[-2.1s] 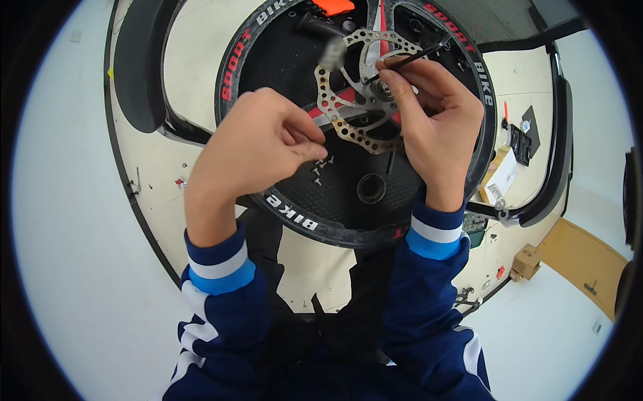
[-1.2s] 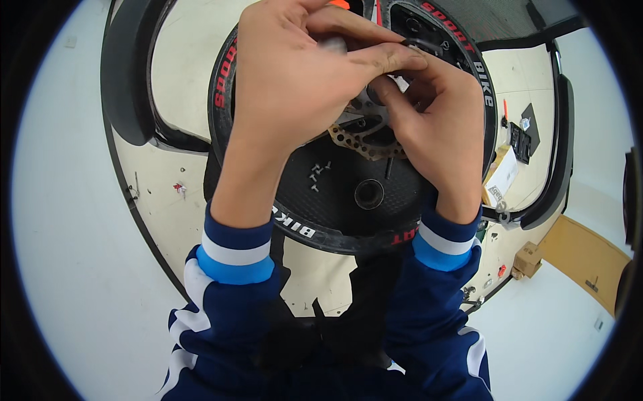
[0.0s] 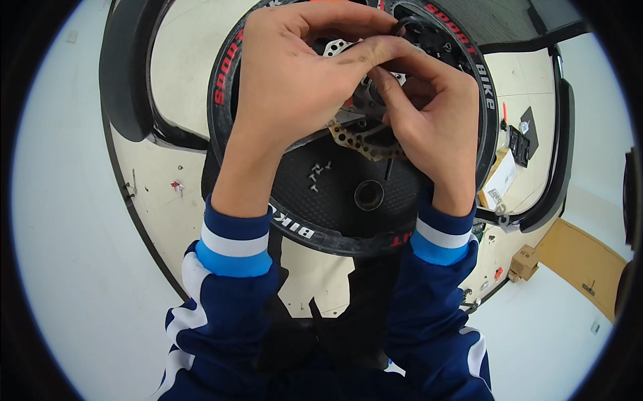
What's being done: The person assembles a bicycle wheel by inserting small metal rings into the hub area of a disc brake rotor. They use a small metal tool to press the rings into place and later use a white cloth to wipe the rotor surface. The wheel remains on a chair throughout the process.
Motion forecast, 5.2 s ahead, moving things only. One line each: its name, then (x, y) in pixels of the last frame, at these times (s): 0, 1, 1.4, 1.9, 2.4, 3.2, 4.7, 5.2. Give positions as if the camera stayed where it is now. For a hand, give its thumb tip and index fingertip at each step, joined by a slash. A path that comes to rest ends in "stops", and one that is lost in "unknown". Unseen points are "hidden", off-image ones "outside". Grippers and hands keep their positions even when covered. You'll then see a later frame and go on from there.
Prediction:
black L-shaped hex key: (399, 32) (402, 32) (429, 50) (461, 54) (481, 59) (474, 62) (426, 72) (421, 67)
small silver rotor bolt: hidden hidden hidden hidden hidden (366, 183) (380, 110) (371, 106)
left hand: (382, 50)/(379, 20) (393, 60)/(388, 31) (358, 83)/(366, 65) (315, 171)/(318, 159) (316, 185)/(333, 154) (362, 185)/(363, 172) (364, 118)/(369, 104) (363, 115)/(365, 98)
right hand: (377, 74)/(373, 58) (378, 72)/(383, 56) (402, 68)/(407, 61) (434, 60)/(437, 50) (453, 73)/(453, 65) (454, 73)/(452, 69) (407, 90)/(410, 83) (399, 90)/(398, 78)

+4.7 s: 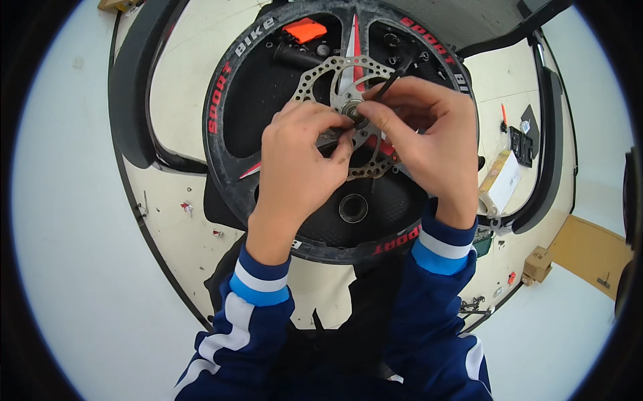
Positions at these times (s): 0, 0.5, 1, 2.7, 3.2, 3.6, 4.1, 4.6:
black L-shaped hex key: (386, 85) (382, 81) (378, 82) (365, 76) (368, 76) (349, 81) (378, 85) (378, 80)
left hand: (340, 135)/(342, 122) (337, 133)/(337, 117) (338, 130)/(337, 116) (334, 119)/(337, 102) (324, 115)/(331, 102) (335, 118)/(341, 106) (346, 118)/(352, 106) (347, 115)/(352, 102)
right hand: (369, 105)/(373, 98) (362, 107)/(362, 94) (358, 109)/(358, 98) (346, 104)/(352, 85) (345, 93)/(347, 80) (355, 100)/(345, 83) (353, 100)/(344, 81) (355, 97)/(352, 71)

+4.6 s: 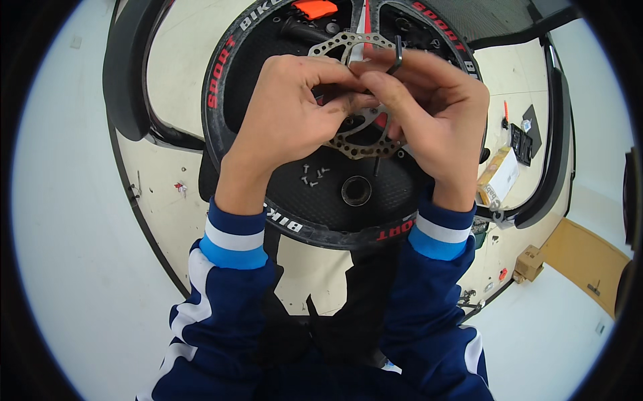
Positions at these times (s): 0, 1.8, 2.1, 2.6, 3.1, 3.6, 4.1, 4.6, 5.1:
black L-shaped hex key: (396, 64) (403, 87) (416, 86) (419, 74) (414, 63) (392, 53) (376, 42) (377, 43) (398, 59)
left hand: (357, 98)/(363, 85) (297, 163)/(292, 158) (305, 169)/(305, 162) (337, 90)/(342, 74) (331, 85)/(338, 71) (339, 91)/(345, 76) (341, 91)/(346, 75) (342, 91)/(344, 74) (337, 86)/(350, 69)
right hand: (370, 80)/(368, 53) (429, 64)/(419, 33) (448, 62)/(440, 34) (447, 54)/(442, 28) (430, 49)/(424, 26) (403, 40)/(402, 28) (376, 48)/(374, 22) (365, 55)/(365, 44) (364, 66)/(358, 48)

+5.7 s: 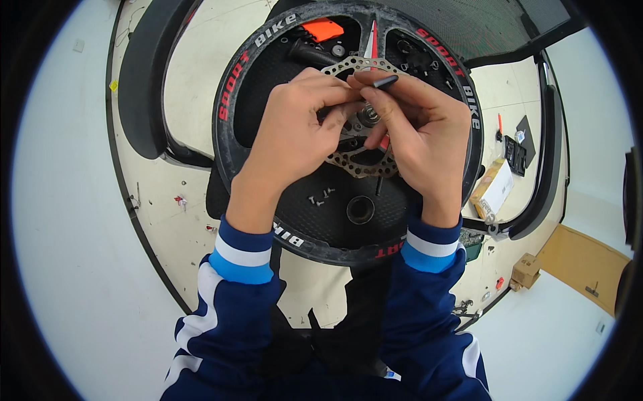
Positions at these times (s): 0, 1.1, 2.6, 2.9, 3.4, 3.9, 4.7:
black L-shaped hex key: (382, 83) (383, 68) (430, 93) (436, 98) (435, 99) (434, 96) (414, 114)
left hand: (349, 108)/(357, 95) (351, 101)/(359, 85) (363, 145)/(365, 132) (364, 142)/(372, 129) (364, 146)/(375, 129) (364, 138)/(377, 126) (369, 148)/(373, 134)
right hand: (361, 92)/(363, 79) (377, 86)/(374, 67) (449, 89)/(444, 70) (453, 91)/(449, 72) (452, 91)/(449, 72) (452, 90)/(449, 69) (424, 108)/(418, 91)

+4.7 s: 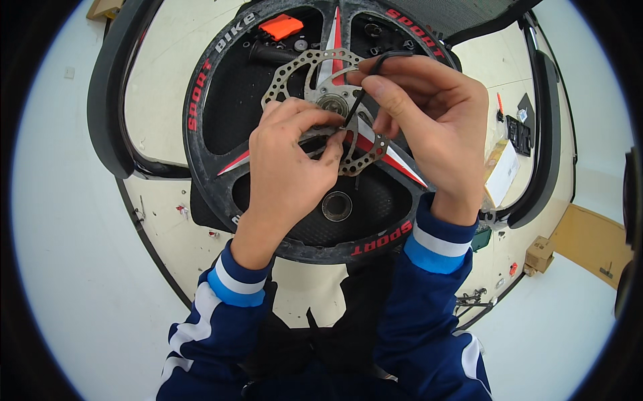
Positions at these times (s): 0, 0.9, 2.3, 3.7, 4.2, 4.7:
black L-shaped hex key: (363, 93) (375, 99) (381, 106) (366, 93) (371, 95) (377, 90)
right hand: (371, 85)/(365, 69) (385, 98)/(376, 81) (372, 106)/(381, 92) (345, 106)/(358, 97) (359, 110)/(348, 90) (372, 103)/(354, 92)

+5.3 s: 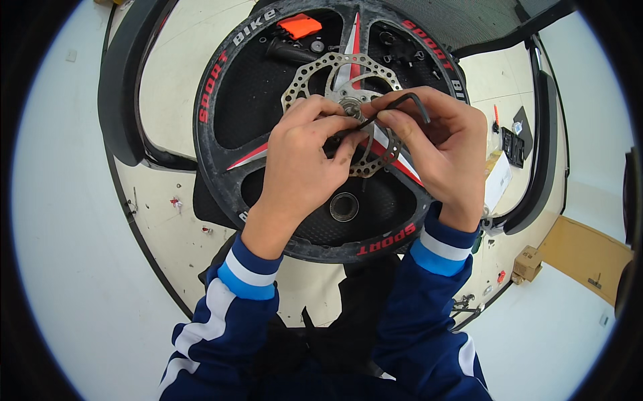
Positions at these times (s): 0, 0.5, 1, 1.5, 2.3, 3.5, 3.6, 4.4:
black L-shaped hex key: (395, 103) (395, 103) (398, 107) (394, 105) (379, 106) (390, 102) (390, 103) (400, 103)
left hand: (355, 135)/(353, 123) (353, 138)/(353, 125) (353, 139)/(354, 124) (351, 138)/(355, 123) (353, 137)/(351, 122) (351, 130)/(358, 113) (351, 131)/(359, 114) (355, 131)/(365, 116)
right hand: (387, 112)/(377, 101) (385, 116)/(374, 104) (378, 121)/(383, 112) (370, 117)/(371, 104) (362, 117)/(371, 111) (369, 115)/(375, 99) stops

